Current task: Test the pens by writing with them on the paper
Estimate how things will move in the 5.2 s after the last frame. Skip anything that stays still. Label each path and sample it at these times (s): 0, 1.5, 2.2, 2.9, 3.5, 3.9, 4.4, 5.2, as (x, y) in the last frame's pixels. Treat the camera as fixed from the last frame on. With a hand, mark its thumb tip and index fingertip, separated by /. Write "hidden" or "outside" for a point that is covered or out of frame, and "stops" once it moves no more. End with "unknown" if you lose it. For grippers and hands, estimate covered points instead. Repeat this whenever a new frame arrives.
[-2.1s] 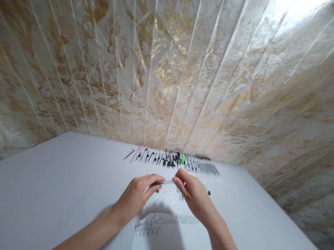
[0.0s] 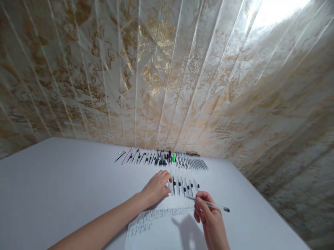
clear pen with black end: (208, 203) (169, 227) (169, 229) (169, 229) (169, 229) (174, 229) (189, 215) (197, 181)
clear pen cap: hidden (154, 194) (155, 195) (156, 195) (156, 195) (157, 199) (160, 208) (188, 195)
left hand: (169, 189)/(171, 186) (153, 193)/(156, 197) (154, 195)/(157, 199) (155, 195)/(157, 199) (155, 196)/(157, 199) (156, 199)/(158, 195) (162, 211)/(162, 217) (167, 232)/(169, 216)
right hand: (197, 196)/(196, 198) (155, 229)/(159, 236) (156, 230)/(159, 237) (156, 230)/(159, 236) (157, 229)/(159, 236) (160, 225)/(163, 234) (175, 209)/(173, 214) (193, 182)/(188, 189)

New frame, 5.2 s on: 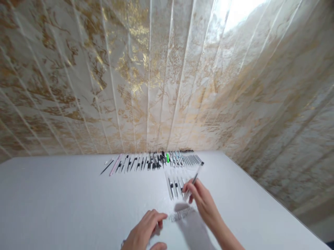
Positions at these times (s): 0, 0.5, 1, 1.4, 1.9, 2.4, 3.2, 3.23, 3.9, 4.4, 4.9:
clear pen with black end: (194, 181) (204, 160) (205, 159) (205, 159) (205, 159) hidden hidden hidden hidden hidden hidden
clear pen with black end: (168, 186) (168, 186) (168, 186) (163, 190) (157, 197) (149, 198) (145, 197) (145, 196) (118, 188) (118, 183) (120, 185)
thin black ink refill: hidden (170, 187) (170, 187) hidden hidden hidden hidden hidden (142, 189) (147, 181) (145, 183)
small black pen end plug: (172, 185) (172, 185) (172, 185) (172, 185) (168, 192) (162, 219) stops
right hand: (190, 181)/(185, 190) (201, 159)/(203, 157) (198, 170)/(195, 165) (197, 186)/(193, 180) (194, 187)/(191, 181) (165, 198)/(158, 195) (168, 184)/(162, 182) (167, 185)/(161, 183) (160, 185)/(158, 187) (165, 180)/(162, 183) (165, 182)/(160, 185)

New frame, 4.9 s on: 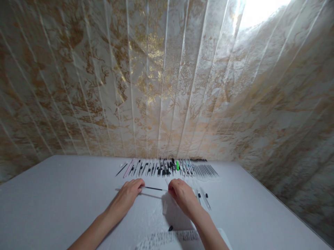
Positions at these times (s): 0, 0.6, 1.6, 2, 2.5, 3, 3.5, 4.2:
clear pen with black end: (133, 187) (149, 194) (150, 196) (155, 197) stops
small black pen end plug: (171, 228) (171, 228) (168, 217) (166, 195) (161, 197) hidden hidden hidden
left hand: (140, 189)/(144, 191) (152, 197)/(155, 198) (151, 199)/(156, 197) (155, 200)/(160, 200) stops
right hand: (174, 190)/(169, 192) (172, 194)/(166, 188) (176, 219)/(168, 218) (169, 199)/(168, 195) (165, 199)/(164, 199) (163, 196)/(163, 200) (161, 193)/(165, 206) (161, 192)/(165, 204)

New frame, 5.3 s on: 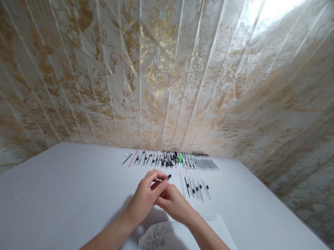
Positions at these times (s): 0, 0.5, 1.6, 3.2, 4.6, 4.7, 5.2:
clear pen with black end: (161, 182) (194, 224) (186, 241) (207, 220) (223, 166) stops
small black pen end plug: (169, 176) (217, 231) outside (222, 216) hidden hidden hidden
left hand: (167, 182)/(167, 182) (171, 195)/(176, 191) (159, 194)/(172, 191) (174, 193)/(182, 187) (187, 243)/(193, 223) (188, 245)/(191, 218) (190, 191)/(192, 185)
right hand: (155, 198)/(154, 204) (177, 218)/(179, 224) (171, 244)/(174, 248) (187, 218)/(182, 219) (218, 162)/(218, 160) (218, 162)/(217, 161) (209, 194)/(206, 188)

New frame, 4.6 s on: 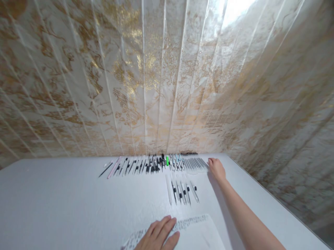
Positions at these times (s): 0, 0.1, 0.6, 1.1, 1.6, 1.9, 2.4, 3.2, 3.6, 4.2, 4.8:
clear pen with black end: (169, 190) (169, 190) (165, 193) (161, 198) (149, 200) (151, 197) (150, 200) (122, 193) (128, 192) (146, 195) (147, 195)
thin black ink refill: (173, 192) (173, 192) hidden hidden hidden hidden hidden (156, 187) (153, 191) hidden hidden
left hand: outside/(180, 235) outside/(178, 228) (175, 198)/(177, 190) (160, 201)/(167, 198) (148, 207)/(156, 195) (153, 203)/(153, 196) (143, 201)/(147, 203) (127, 191)/(128, 192) (134, 194)/(135, 196) (147, 196)/(146, 200) (145, 198)/(146, 200)
right hand: (205, 160)/(206, 159) (205, 161)/(203, 159) (195, 199)/(191, 192) (194, 199)/(190, 193) (175, 193)/(166, 194) (169, 192)/(162, 190) (163, 201)/(158, 197) (172, 187)/(171, 190) (168, 190)/(167, 194) (161, 190)/(160, 184) (154, 196)/(157, 188)

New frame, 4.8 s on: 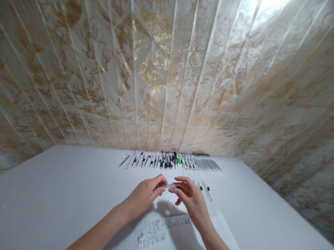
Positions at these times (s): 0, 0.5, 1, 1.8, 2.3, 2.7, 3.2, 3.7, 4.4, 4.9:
clear pen with black end: (165, 187) (164, 191) (165, 194) (170, 191) (169, 191) (171, 195) (172, 190) (151, 211) (169, 207) (193, 213)
small black pen end plug: hidden (175, 193) (174, 196) (180, 190) (181, 192) (181, 194) (182, 189) (154, 220) (185, 215) (209, 211)
left hand: (165, 189)/(166, 191) (162, 191)/(164, 194) (162, 195)/(164, 198) (170, 194)/(170, 196) (170, 196)/(171, 198) (171, 196)/(171, 198) (171, 194)/(173, 196) (153, 197)/(164, 203) (169, 203)/(168, 211) (184, 202)/(192, 199)
right hand: (173, 188)/(175, 181) (172, 195)/(170, 189) (176, 198)/(168, 186) (182, 185)/(180, 190) (181, 187)/(183, 197) (181, 186)/(185, 198) (184, 184)/(185, 204) (176, 205)/(172, 205) (176, 207)/(180, 225) (181, 212)/(178, 221)

